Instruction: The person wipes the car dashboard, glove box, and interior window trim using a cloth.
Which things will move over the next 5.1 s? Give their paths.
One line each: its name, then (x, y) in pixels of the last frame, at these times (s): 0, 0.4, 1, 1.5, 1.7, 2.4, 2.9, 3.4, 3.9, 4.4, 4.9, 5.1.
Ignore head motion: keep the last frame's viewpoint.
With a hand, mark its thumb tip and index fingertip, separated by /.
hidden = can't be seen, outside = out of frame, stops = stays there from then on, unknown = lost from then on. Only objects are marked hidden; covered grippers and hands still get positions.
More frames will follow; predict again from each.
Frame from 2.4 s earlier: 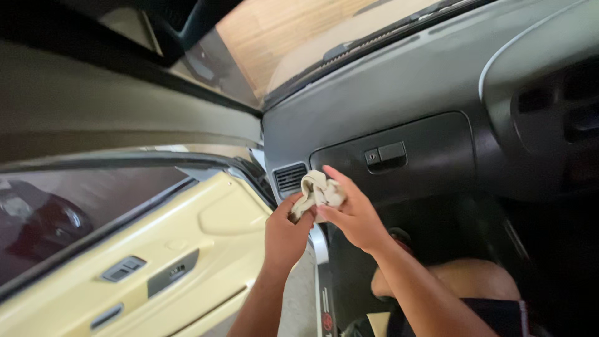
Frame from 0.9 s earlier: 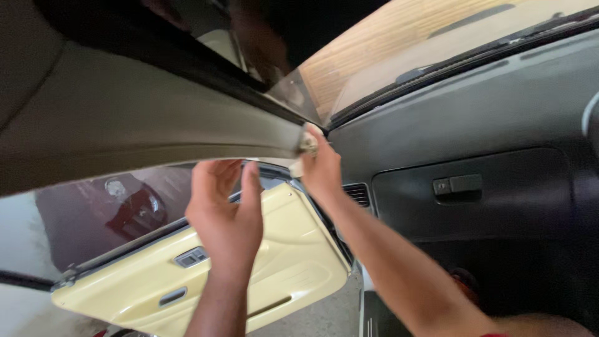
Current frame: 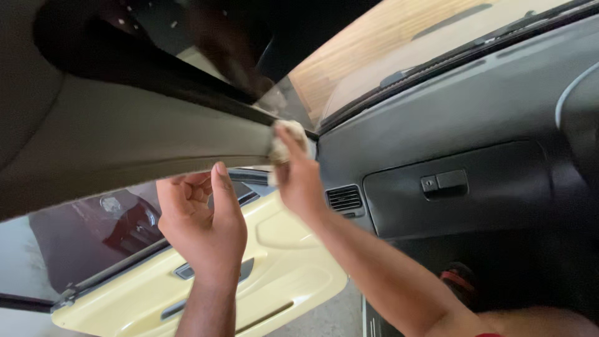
cream cleaning cloth: (288, 139) (246, 132) (194, 142) (309, 150) (289, 141) (309, 140) (279, 133) (256, 150) outside (297, 139) (132, 152) (270, 140)
left hand: (216, 165)/(202, 158) (166, 171)/(150, 156) (169, 166)/(167, 160) (159, 172)/(157, 163) (154, 169)/(153, 164) (166, 176)/(150, 151) (186, 162)/(187, 157) (16, 205)/(69, 171) (32, 235)/(87, 195) (5, 248)/(56, 198) (176, 201)/(167, 179) (245, 179)/(240, 169)
right hand: (281, 161)/(282, 126) (239, 176)/(234, 149) (201, 201)/(196, 161) (307, 156)/(309, 138) (287, 151)/(287, 124) (308, 152)/(311, 135) (277, 144)/(274, 122) (244, 184)/(236, 157) outside (286, 153)/(294, 131) (168, 208)/(170, 155) (270, 159)/(274, 135)

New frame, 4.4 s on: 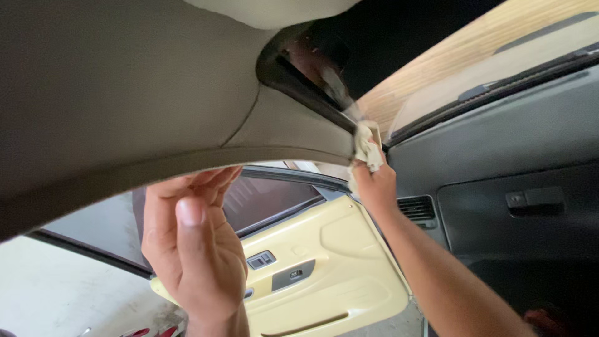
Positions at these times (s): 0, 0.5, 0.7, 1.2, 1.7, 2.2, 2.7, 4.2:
cream cleaning cloth: (367, 150) (253, 144) (346, 148) (336, 153) (370, 147) (363, 201) (385, 223) (369, 218)
left hand: (188, 203)/(210, 172) (276, 191)/(268, 172) (325, 181)/(320, 171) (326, 171)/(332, 176) (329, 158)/(331, 166) (330, 201)/(331, 197) (369, 253)/(365, 238) (365, 230)/(366, 229)
right hand: (355, 162)/(364, 142) (270, 196)/(285, 148) (343, 166)/(351, 143) (344, 177)/(349, 148) (367, 153)/(373, 147) (386, 208)/(374, 208) (395, 246)/(378, 234) (372, 205)/(368, 202)

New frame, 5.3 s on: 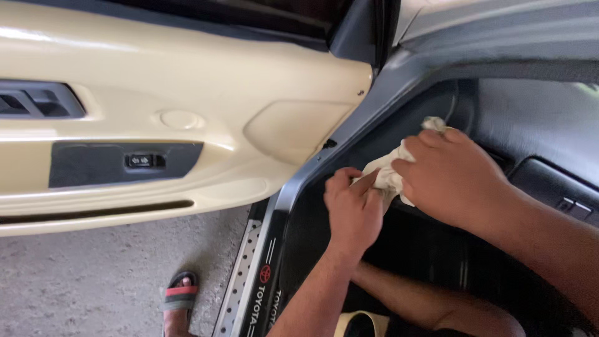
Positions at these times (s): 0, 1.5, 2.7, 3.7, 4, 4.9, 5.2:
cream cleaning cloth: (390, 170) (405, 178) (356, 120) (348, 135) (357, 168) (395, 95) (351, 159)
left hand: (374, 190)/(377, 175) (403, 184)/(403, 165) (379, 131)/(378, 127) (368, 138)/(368, 133) (383, 173)/(383, 163) (405, 129)/(397, 125) (365, 177)/(368, 168)
right hand: (406, 188)/(396, 170) (452, 120)/(461, 80) (509, 89)/(499, 91) (495, 97)/(504, 92) (492, 102)/(511, 95) (494, 97)/(497, 100) (499, 100)/(501, 101)

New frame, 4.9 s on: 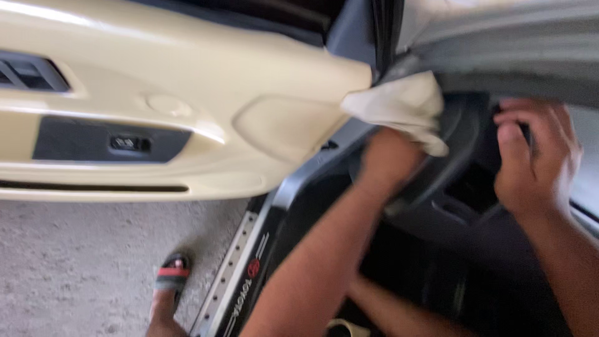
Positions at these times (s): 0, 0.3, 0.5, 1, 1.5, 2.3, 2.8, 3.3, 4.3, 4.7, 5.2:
cream cleaning cloth: (401, 106) (345, 166) (368, 218) (479, 148) (368, 231) (398, 255) (369, 264) (532, 315) outside outside (598, 173)
left hand: (406, 143)/(398, 138) (357, 187)/(361, 178) (384, 200)/(373, 174) (478, 162)/(478, 114) (390, 256)/(385, 230) (388, 279)/(389, 248) (357, 280)/(354, 257) (398, 303)/(395, 273) (561, 254)/(591, 201) (545, 258)/(595, 209) (538, 275)/(582, 232)
right hand: (502, 126)/(505, 130) (507, 129)/(509, 131) (514, 132)/(512, 127) (516, 144)/(517, 106) (384, 258)/(378, 235) (410, 257)/(403, 248) (379, 258)/(374, 252) (526, 313)/(532, 307) outside outside outside/(597, 163)

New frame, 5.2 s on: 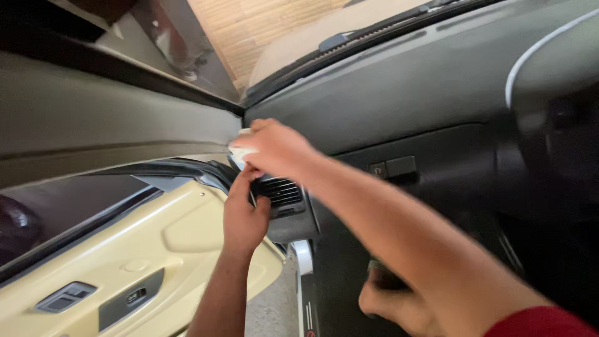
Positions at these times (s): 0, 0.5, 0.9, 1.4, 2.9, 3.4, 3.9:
cream cleaning cloth: (241, 150) (401, 44) (253, 109) hidden (485, 41) (370, 108) (417, 88)
left hand: (261, 199)/(261, 171) (267, 196)/(262, 169) (276, 198)/(257, 160) (279, 195)/(265, 167) (376, 144)/(346, 115) (382, 157)/(344, 112) (376, 174)/(345, 116)
right hand: (251, 153)/(242, 146) (400, 49)/(410, 50) (264, 113)/(260, 107) (446, 39)/(452, 39) (476, 53)/(479, 58) (379, 120)/(366, 108) (418, 110)/(418, 101)

